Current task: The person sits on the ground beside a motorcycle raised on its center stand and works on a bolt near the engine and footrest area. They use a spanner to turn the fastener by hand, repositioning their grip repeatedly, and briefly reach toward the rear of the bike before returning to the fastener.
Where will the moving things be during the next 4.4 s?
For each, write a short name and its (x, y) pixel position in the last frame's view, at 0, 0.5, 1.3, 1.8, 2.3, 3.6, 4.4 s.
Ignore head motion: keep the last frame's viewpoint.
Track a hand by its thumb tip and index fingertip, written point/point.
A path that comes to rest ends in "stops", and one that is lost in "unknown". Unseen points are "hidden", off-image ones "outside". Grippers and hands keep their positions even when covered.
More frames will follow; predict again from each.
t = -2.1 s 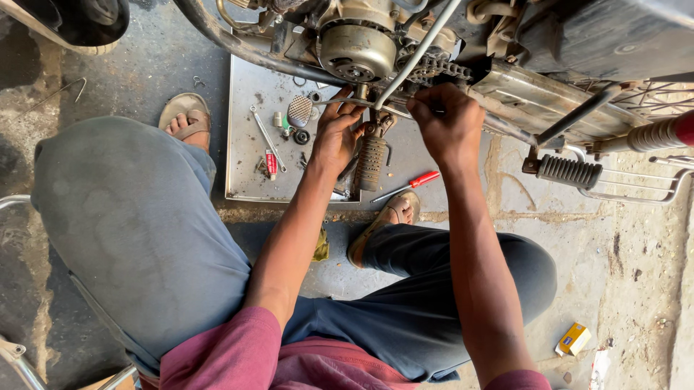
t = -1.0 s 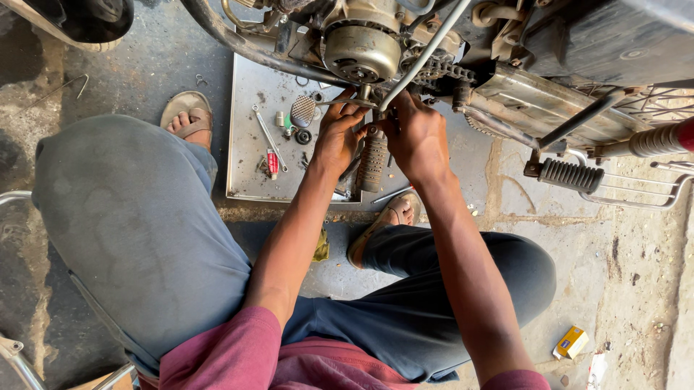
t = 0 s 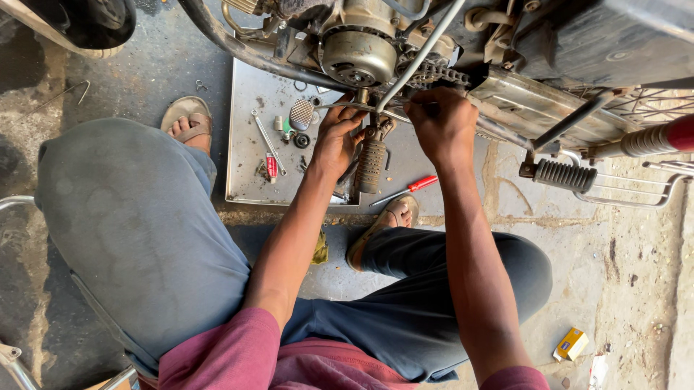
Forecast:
steel spanner: (421, 106) (401, 123) (422, 87) (415, 118) (404, 124) hidden (437, 94)
right hand: (414, 106)/(416, 99) (396, 123)/(393, 115) (419, 91)/(423, 74) (404, 119)/(409, 109) (405, 121)/(399, 111) (407, 80)/(409, 65) (447, 92)/(452, 77)

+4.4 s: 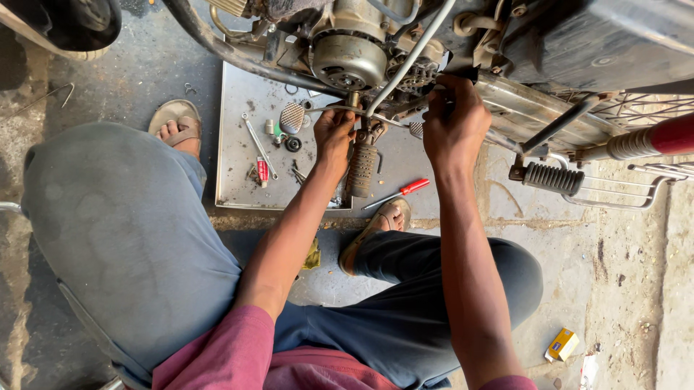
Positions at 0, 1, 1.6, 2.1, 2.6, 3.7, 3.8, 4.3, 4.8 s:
steel spanner: (427, 97) (403, 94) hidden hidden (401, 97) hidden hidden (391, 112) (399, 108)
left hand: (354, 112)/(353, 110) (349, 104)/(351, 102) (349, 108)/(348, 103) (348, 107)/(346, 100) stops
right hand: (437, 95)/(441, 81) (402, 99)/(409, 91) (395, 79)/(400, 76) (382, 109)/(392, 111) (402, 102)/(405, 94) (397, 82)/(401, 79) (396, 80)/(399, 76) (396, 114)/(394, 110) (402, 88)/(404, 75)

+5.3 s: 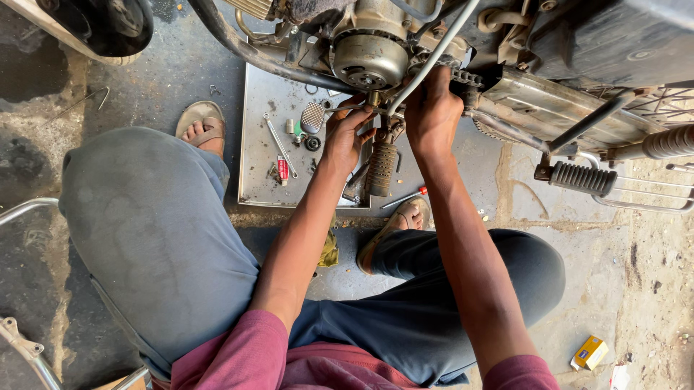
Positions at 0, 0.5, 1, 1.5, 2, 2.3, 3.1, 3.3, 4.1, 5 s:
steel spanner: (428, 103) (437, 98) (463, 130) (449, 126) (442, 132) (403, 135) (316, 70) (326, 68) hidden hidden
left hand: (367, 110)/(364, 99) (373, 117)/(367, 101) (381, 105)/(372, 91) (380, 106)/(361, 91) (376, 110)/(369, 96) (348, 120)/(361, 136) (300, 105)/(299, 86) (310, 101)/(312, 84) (348, 121)/(356, 113) (339, 131)/(347, 127)
right hand: (420, 80)/(425, 76) (436, 101)/(439, 96) (478, 129)/(484, 127) (466, 126)/(470, 122) (458, 130)/(460, 128) (407, 148)/(405, 139) (383, 95)/(381, 95) (378, 90)/(376, 90) (375, 92)/(381, 96) (373, 98)/(385, 97)

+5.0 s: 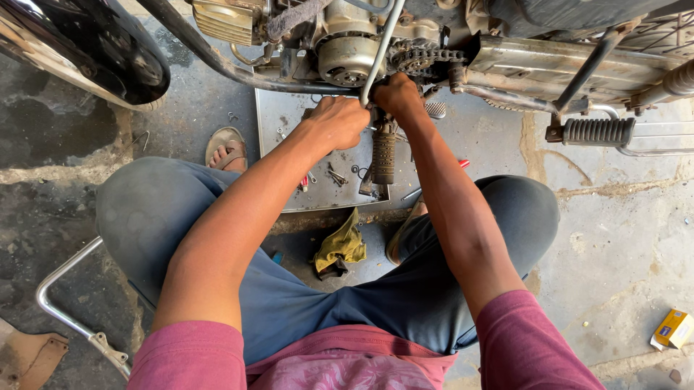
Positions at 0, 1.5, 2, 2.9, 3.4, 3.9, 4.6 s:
steel spanner: hidden hidden (343, 115) (349, 123) (351, 127) (349, 127) (346, 126)
left hand: (344, 132)/(351, 128) (342, 131)/(349, 125) (338, 117)/(337, 103) (353, 108)/(342, 105) (350, 140)/(347, 134) (339, 165)/(335, 167) (362, 113)/(361, 104)
right hand: (375, 96)/(387, 92) (384, 96)/(386, 92) (423, 99)/(423, 95) (413, 116)/(416, 113) (382, 91)/(378, 83) (380, 90)/(384, 89) (382, 89)/(384, 88)

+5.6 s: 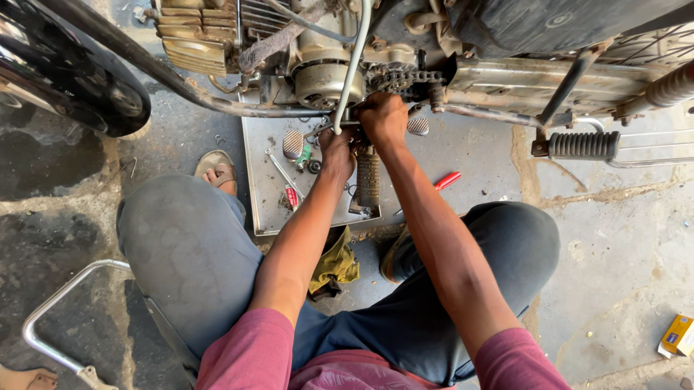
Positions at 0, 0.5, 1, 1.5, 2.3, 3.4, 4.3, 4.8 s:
right hand: (358, 110)/(362, 105) (370, 117)/(366, 111) (377, 121)/(370, 107) (374, 130)/(375, 101) (379, 130)/(377, 103) stops

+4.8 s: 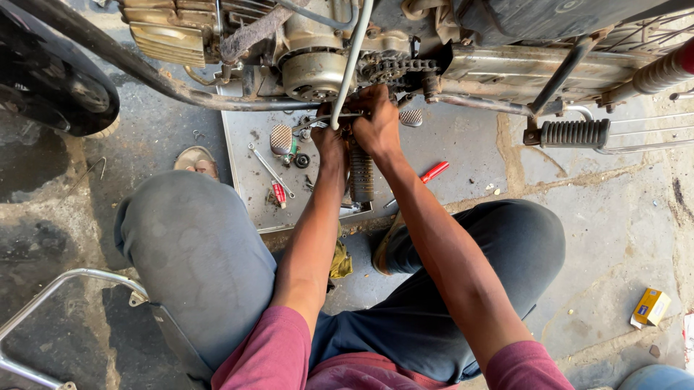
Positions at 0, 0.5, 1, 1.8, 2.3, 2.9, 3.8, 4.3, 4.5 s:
steel spanner: (309, 126) (310, 125) (321, 160) (316, 133) hidden hidden hidden hidden hidden
left hand: (340, 109)/(335, 98) (334, 124)/(327, 108) (323, 144)/(320, 127) (283, 138)/(294, 136) (310, 125)/(318, 126) (307, 125)/(315, 124) (304, 115)/(305, 124) (306, 122)/(307, 124) (307, 118)/(310, 118)
right hand: (366, 120)/(367, 94) (359, 102)/(360, 100) (355, 99)/(358, 98) (337, 95)/(344, 96) (352, 99)/(357, 100) (349, 96)/(357, 97) (351, 102)/(362, 98) (359, 99)/(366, 98) (355, 96)/(365, 94)

